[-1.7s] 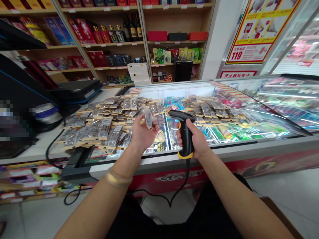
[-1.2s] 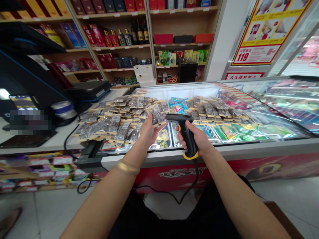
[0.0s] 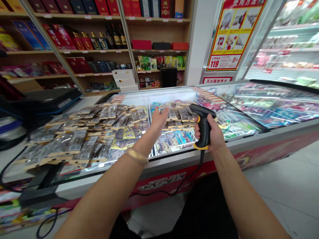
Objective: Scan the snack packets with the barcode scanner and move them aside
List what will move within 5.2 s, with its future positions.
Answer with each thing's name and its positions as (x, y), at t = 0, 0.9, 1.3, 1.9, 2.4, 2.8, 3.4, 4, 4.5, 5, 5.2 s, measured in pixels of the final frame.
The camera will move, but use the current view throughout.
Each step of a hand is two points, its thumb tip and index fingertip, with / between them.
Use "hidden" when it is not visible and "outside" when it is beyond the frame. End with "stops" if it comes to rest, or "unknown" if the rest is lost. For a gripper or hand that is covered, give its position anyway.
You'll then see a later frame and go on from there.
black and yellow barcode scanner: (204, 125) (174, 134) (148, 144) (150, 144) (167, 143) (162, 148) (163, 148) (210, 128) (214, 127) (174, 137) (153, 145)
clear snack packet with tan edges: (71, 143) (71, 143) (71, 145) (73, 133) (132, 131) (130, 130) (131, 131) (168, 108) (176, 110) hidden hidden
left hand: (168, 110)/(163, 107) (114, 131)/(111, 122) (81, 146)/(65, 142) (69, 139)/(65, 140) (131, 133)/(130, 136) (130, 134)/(131, 132) (130, 135)/(131, 133) (168, 109)/(157, 100) (177, 112)/(173, 107) (117, 133)/(116, 124) (82, 145)/(82, 138)
right hand: (207, 113)/(196, 121) (174, 121)/(167, 130) (144, 131)/(143, 140) (147, 130)/(144, 140) (162, 132)/(160, 141) (156, 138)/(156, 148) (155, 137)/(156, 148) (212, 117)/(201, 125) (217, 117)/(206, 124) (173, 125)/(167, 134) (149, 133)/(146, 142)

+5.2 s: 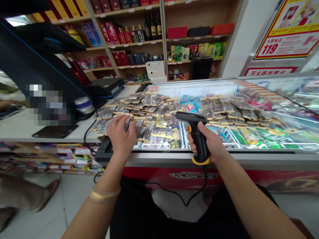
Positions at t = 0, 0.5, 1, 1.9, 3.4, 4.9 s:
black and yellow barcode scanner: (198, 135) (179, 141) (179, 142) (212, 141) (250, 132) (191, 131)
clear snack packet with tan edges: hidden (136, 129) (136, 129) (168, 118) (190, 106) hidden
left hand: (132, 123)/(131, 117) (139, 133)/(131, 125) (133, 130)/(128, 128) (170, 124)/(163, 120) (192, 112)/(181, 100) (131, 124)/(132, 118)
right hand: (197, 121)/(188, 131) (174, 129)/(170, 138) (174, 130)/(171, 139) (208, 130)/(201, 140) (254, 116)/(230, 126) (187, 114)/(180, 126)

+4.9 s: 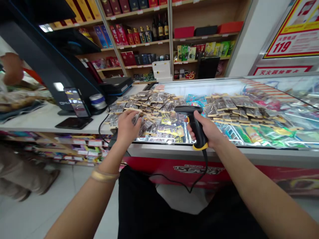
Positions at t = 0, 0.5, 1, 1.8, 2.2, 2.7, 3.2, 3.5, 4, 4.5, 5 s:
black and yellow barcode scanner: (195, 125) (174, 130) (191, 128) (202, 128) (205, 128) (304, 112) (296, 116) (283, 109) (187, 127) (187, 131) (188, 130)
clear snack packet with tan edges: hidden (132, 120) (154, 110) (166, 112) (169, 109) (246, 87) (250, 97) hidden hidden hidden hidden
clear snack packet with tan edges: hidden hidden (131, 120) (131, 120) (131, 120) (131, 120) (131, 120) (131, 120) (139, 121) (146, 122) (154, 113)
left hand: (140, 118)/(140, 113) (133, 123)/(127, 118) (152, 113)/(153, 112) (163, 114)/(165, 113) (167, 110)/(167, 107) (242, 89)/(246, 86) (252, 101)/(249, 95) (204, 101)/(205, 95) (144, 123)/(142, 118) (150, 127)/(141, 118) (151, 110)/(149, 109)
right hand: (192, 109)/(185, 121) (170, 117)/(163, 126) (188, 113)/(180, 123) (198, 113)/(193, 125) (204, 110)/(197, 122) outside/(289, 104) (313, 98)/(285, 110) (295, 91)/(268, 103) (186, 113)/(178, 122) (183, 117)/(175, 125) (187, 114)/(178, 123)

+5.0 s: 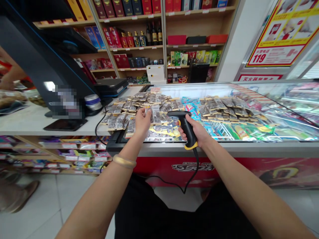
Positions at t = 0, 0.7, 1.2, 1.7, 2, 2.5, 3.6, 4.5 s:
black and yellow barcode scanner: (186, 128) (192, 130) (197, 125) (273, 107) (266, 113) (245, 110) (203, 128) (202, 130)
clear snack packet with tan edges: (153, 114) (162, 115) (164, 109) (225, 92) (227, 98) hidden hidden hidden
left hand: (150, 110)/(148, 110) (158, 111)/(158, 112) (162, 104)/(161, 104) (220, 89)/(219, 83) (230, 103)/(224, 96) (186, 105)/(184, 99) (164, 121)/(158, 113) (164, 121)/(164, 112)
right hand: (184, 113)/(176, 122) (188, 117)/(184, 127) (196, 109)/(188, 120) (287, 90)/(262, 101) (276, 98)/(260, 106) (254, 93)/(236, 106) (201, 113)/(194, 124) (197, 117)/(192, 127)

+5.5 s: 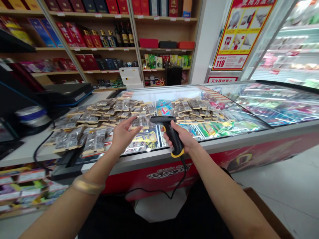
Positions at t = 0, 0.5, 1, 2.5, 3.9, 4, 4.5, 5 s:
black and yellow barcode scanner: (172, 134) (228, 113) (226, 114) (157, 135) (175, 131) (183, 127) (237, 110) (229, 113)
clear snack packet with tan edges: (141, 121) (188, 96) (184, 103) hidden hidden hidden hidden hidden
clear snack packet with tan edges: (95, 141) (95, 141) (95, 141) (116, 126) (145, 121) (147, 117) (200, 92) (204, 101)
left hand: (143, 126)/(138, 117) (191, 103)/(186, 93) (188, 108)/(183, 99) (116, 125)/(117, 125) (146, 123)/(144, 121) (150, 119)/(148, 115) (201, 94)/(196, 85) (208, 103)/(203, 95)
right hand: (169, 118)/(162, 129) (233, 99)/(218, 109) (231, 102)/(219, 111) (153, 120)/(147, 131) (171, 117)/(167, 129) (181, 112)/(175, 123) (245, 98)/(229, 107) (236, 102)/(223, 109)

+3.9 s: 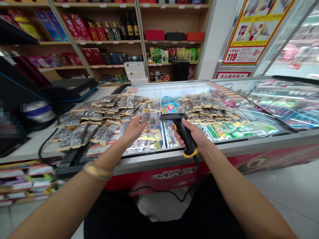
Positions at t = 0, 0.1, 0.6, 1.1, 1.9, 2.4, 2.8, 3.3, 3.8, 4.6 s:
black and yellow barcode scanner: (184, 132) (193, 128) (259, 110) (247, 113) (171, 128) (174, 129) (174, 129) (174, 129) (171, 138) (200, 115)
clear snack packet with tan edges: (151, 119) (154, 116) (213, 88) (217, 99) hidden hidden hidden hidden hidden hidden
clear snack packet with tan edges: (104, 133) (104, 133) (104, 133) (104, 133) (110, 130) (114, 128) (116, 125) (132, 124) (133, 125) (160, 103)
left hand: (152, 121)/(150, 119) (156, 118)/(154, 113) (214, 90)/(208, 81) (222, 101)/(216, 92) (113, 129)/(108, 126) (118, 135)/(123, 130) (117, 134)/(112, 121) (131, 121)/(132, 119) (133, 122)/(135, 123) (158, 98)/(153, 91)
right hand: (180, 116)/(175, 129) (192, 111)/(184, 123) (272, 95)/(248, 106) (256, 100)/(240, 109) (169, 113)/(163, 124) (172, 116)/(166, 125) (173, 115)/(167, 125) (172, 115)/(166, 126) (163, 124)/(160, 137) (201, 98)/(191, 112)

